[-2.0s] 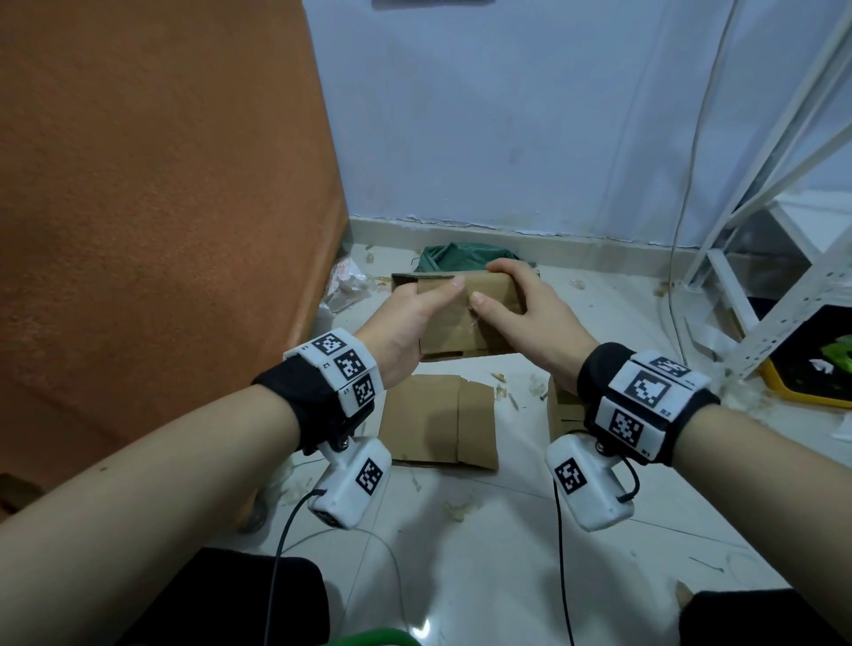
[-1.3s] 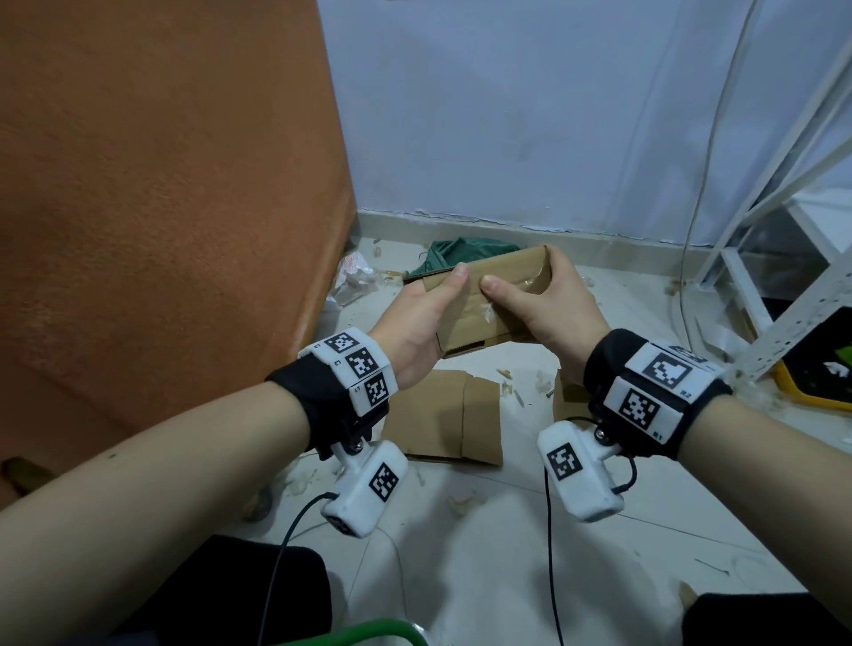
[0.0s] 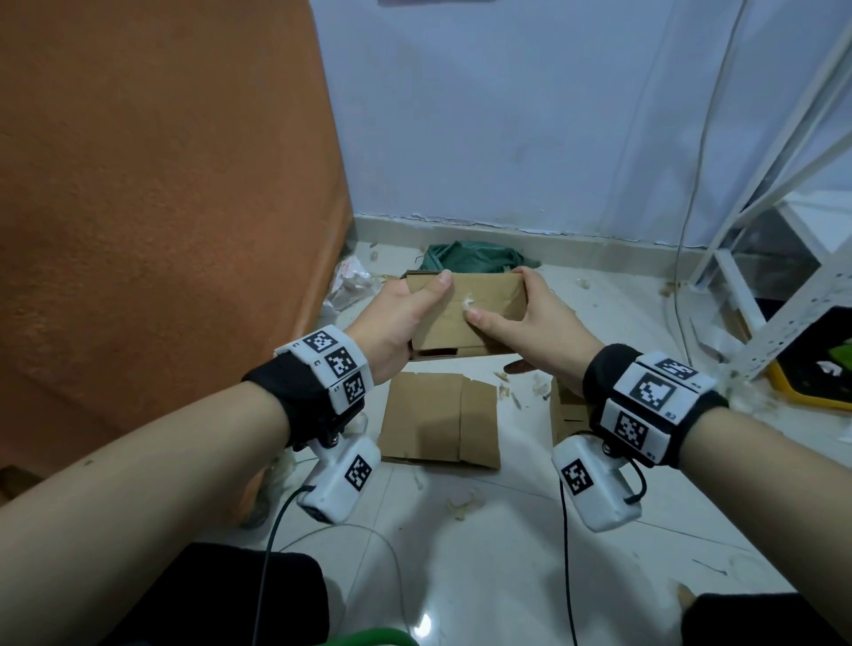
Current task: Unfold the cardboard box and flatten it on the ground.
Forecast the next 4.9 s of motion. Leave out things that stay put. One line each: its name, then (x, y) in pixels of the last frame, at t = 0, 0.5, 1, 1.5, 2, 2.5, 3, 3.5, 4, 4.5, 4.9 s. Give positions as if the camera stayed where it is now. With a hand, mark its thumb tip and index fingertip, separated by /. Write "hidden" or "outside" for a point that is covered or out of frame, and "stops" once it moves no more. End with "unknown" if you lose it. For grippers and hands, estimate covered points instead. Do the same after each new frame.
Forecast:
strip of clear packing tape: (469, 305) (476, 306) (470, 295) (479, 293) (488, 290) (491, 290) (494, 289) (480, 294) (475, 303) (487, 301) (496, 299)
left hand: (457, 270)/(454, 291) (460, 277)/(475, 293) (449, 272)/(464, 285) (459, 271)/(487, 289) (446, 266)/(469, 282) (456, 271)/(475, 288) (440, 262)/(453, 277) (439, 259)/(444, 276) (432, 261)/(435, 281) (441, 268)/(447, 287) (434, 265)/(448, 283)
right hand: (464, 308)/(509, 266) (458, 311)/(516, 272) (476, 294)/(509, 259) (462, 283)/(521, 256) (479, 288)/(509, 251) (462, 284)/(508, 262) (485, 288)/(489, 272) (463, 306)/(487, 278) (491, 276)/(484, 291) (482, 291)/(490, 289) (506, 250)/(486, 279)

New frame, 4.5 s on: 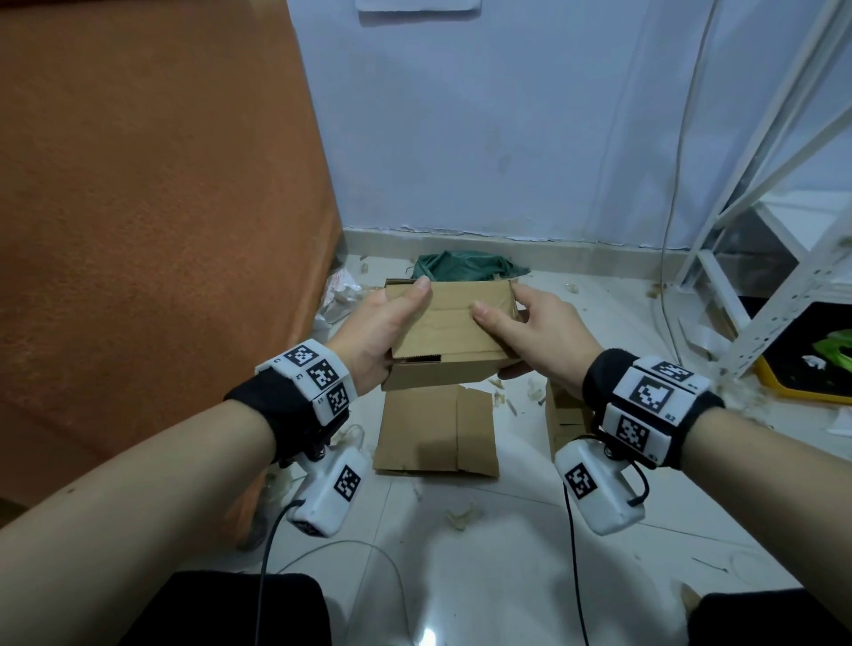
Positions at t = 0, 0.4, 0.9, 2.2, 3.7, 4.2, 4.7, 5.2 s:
small brown cardboard box: (450, 330) (450, 324) (443, 313) (450, 309) (471, 329) stops
strip of clear packing tape: (478, 311) (488, 309) (497, 303) hidden (473, 318) stops
left hand: (432, 281)/(439, 299) (425, 278)/(439, 294) (416, 271)/(436, 286) (422, 268)/(426, 291) (468, 369)/(454, 285) stops
right hand: (473, 302)/(481, 299) (495, 261)/(476, 290) (501, 280)/(477, 294) (508, 275)/(512, 289) (475, 307)/(470, 314) (475, 302)/(474, 311) (463, 291)/(479, 314) (476, 298)/(488, 307)

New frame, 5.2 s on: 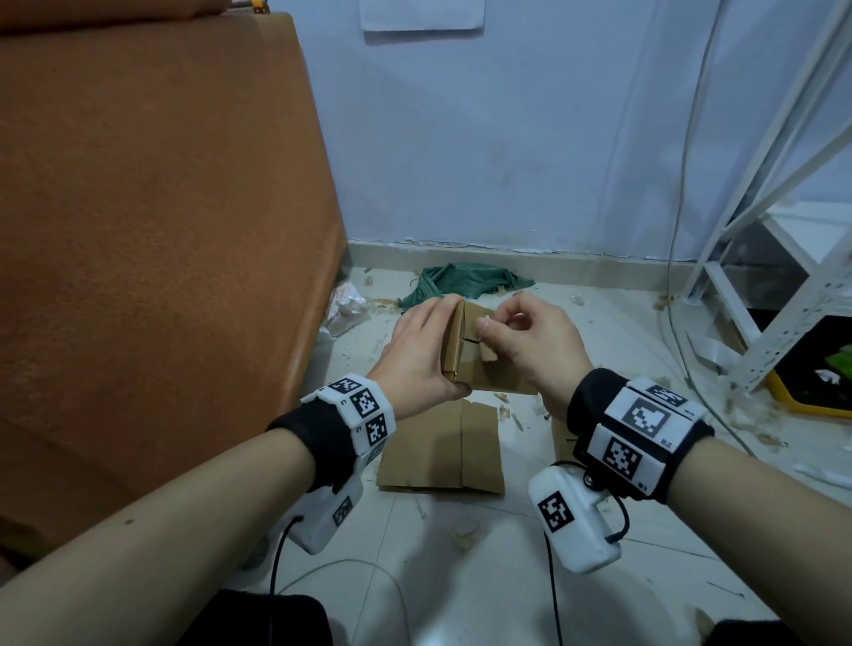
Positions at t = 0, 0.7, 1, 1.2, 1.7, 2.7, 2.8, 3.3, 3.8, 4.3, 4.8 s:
small brown cardboard box: (477, 349) (467, 351) (477, 352) (482, 352) (479, 345) (483, 350) (483, 351) (480, 341) (479, 340) (474, 327) (477, 327)
strip of clear packing tape: (480, 340) (477, 333) (475, 331) (481, 333) (473, 337) hidden hidden (491, 340) (496, 330) (502, 318) (516, 330)
left hand: (473, 389)/(460, 301) (472, 395)/(456, 305) (472, 391)/(454, 301) (475, 392)/(462, 304) (468, 389)/(453, 303) (470, 395)/(458, 304) (471, 396)/(459, 305) (467, 388)/(450, 299) (469, 390)/(450, 297) (464, 375)/(442, 290) (468, 375)/(442, 295)
right hand: (479, 315)/(492, 324) (474, 326)/(483, 329) (456, 333)/(507, 317) (459, 342)/(515, 303) (478, 315)/(494, 305) (469, 312)/(500, 311) (473, 314)/(497, 315) (497, 314)/(498, 301) (471, 323)/(505, 299) (493, 301)/(504, 282) (508, 308)/(505, 281)

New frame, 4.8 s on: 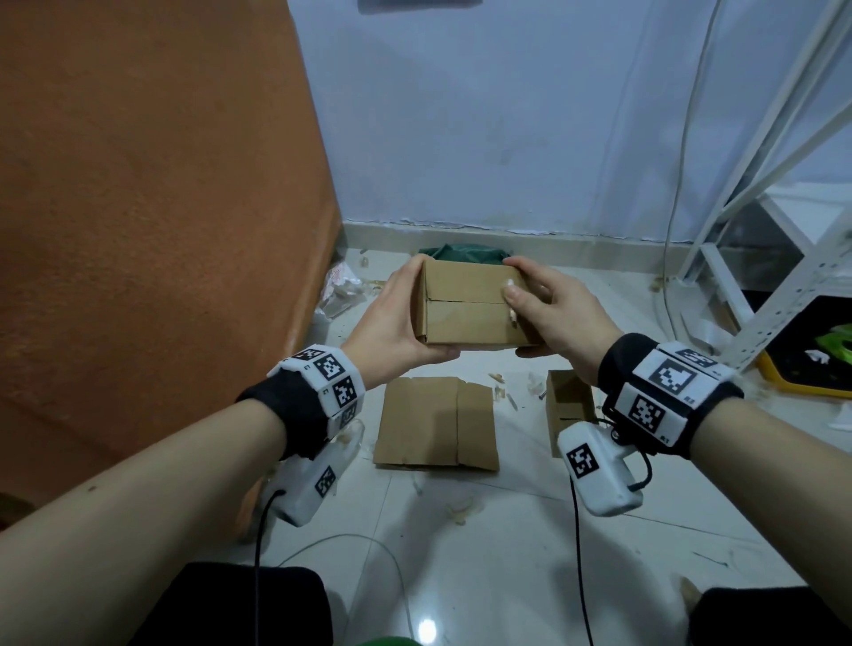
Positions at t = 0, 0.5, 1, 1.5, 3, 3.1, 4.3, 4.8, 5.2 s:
small brown cardboard box: (474, 304) (471, 302) (481, 285) (496, 313) (493, 301) (491, 302) stops
strip of clear packing tape: (513, 306) (509, 282) (509, 284) (509, 286) (530, 282) (529, 280) (528, 285) stops
left hand: (464, 351)/(439, 271) (458, 351)/(432, 264) (471, 334)/(428, 231) (485, 356)/(481, 258) (478, 354)/(469, 266) stops
right hand: (505, 284)/(503, 258) (505, 282)/(499, 252) (530, 260)/(520, 235) (488, 291)/(498, 259) (550, 243)/(525, 276) (551, 237)/(520, 272) (533, 263)/(523, 269) (535, 269)/(535, 279) (519, 267)/(529, 272)

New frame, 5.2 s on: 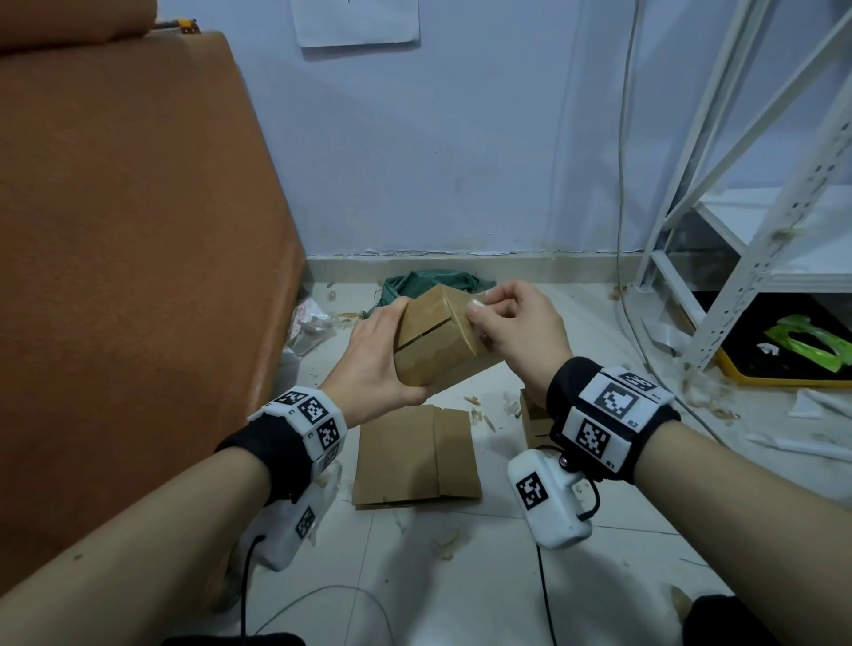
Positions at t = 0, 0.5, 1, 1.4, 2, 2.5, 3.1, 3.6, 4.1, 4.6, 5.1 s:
small brown cardboard box: (442, 338) (446, 335) (445, 333) (444, 334) (441, 334) (441, 333) (437, 333) (435, 331) (441, 335) (441, 341) (454, 351)
strip of clear packing tape: (477, 317) (488, 312) (491, 319) (491, 313) (496, 313) (488, 314) (487, 312) (488, 309) (504, 317) (511, 315) (527, 315)
right hand: (468, 299)/(479, 301) (498, 282)/(484, 307) (498, 294)/(486, 316) (486, 302)/(484, 323) (490, 308)/(487, 311) (504, 296)/(505, 331) (501, 297)/(495, 332) (485, 297)/(490, 326) (516, 293)/(508, 317) (490, 314)/(508, 332) (517, 320)/(518, 328)

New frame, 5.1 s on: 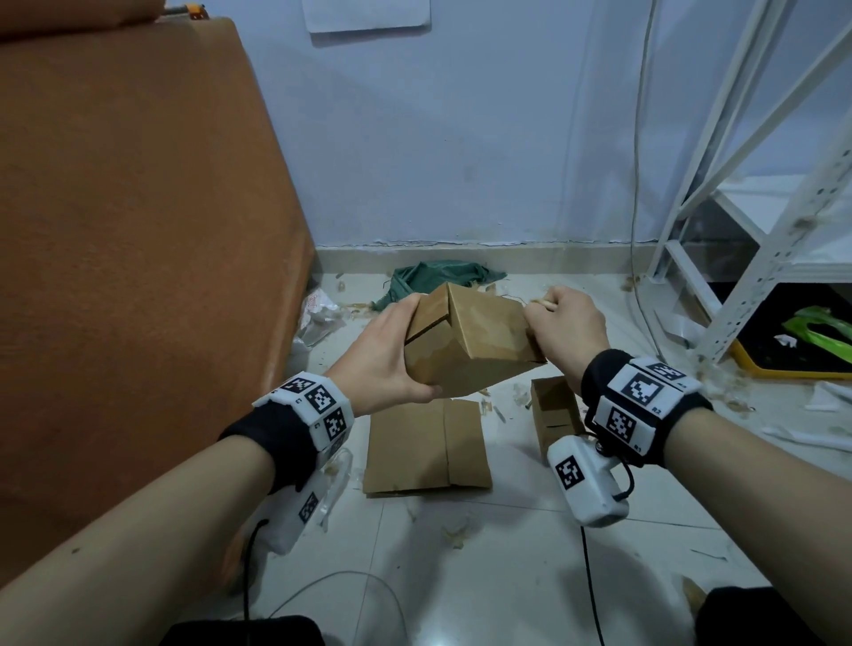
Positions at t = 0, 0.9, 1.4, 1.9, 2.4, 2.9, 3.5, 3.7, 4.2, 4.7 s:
small brown cardboard box: (469, 340) (443, 352) (440, 358) (448, 374) (449, 374) (442, 327) (449, 264) (460, 275) (479, 298) (450, 301)
strip of clear packing tape: (543, 304) (482, 295) (480, 315) (491, 311) hidden hidden hidden hidden hidden hidden
left hand: (443, 391)/(428, 302) (430, 400)/(414, 312) (428, 406)/(416, 318) (426, 418)/(424, 332) (433, 420)/(429, 329) (445, 344)/(421, 285) (441, 286)/(394, 225) (447, 287)/(400, 251) (451, 320)/(450, 308) (396, 321)/(406, 307)
right hand: (533, 308)/(533, 317) (478, 282)/(468, 324) (489, 303)/(487, 300) (495, 302)/(497, 292) (472, 316)/(472, 293) (456, 323)/(468, 281) (481, 308)/(488, 232) (464, 307)/(504, 243) (496, 310)/(512, 289) (506, 300)/(497, 249)

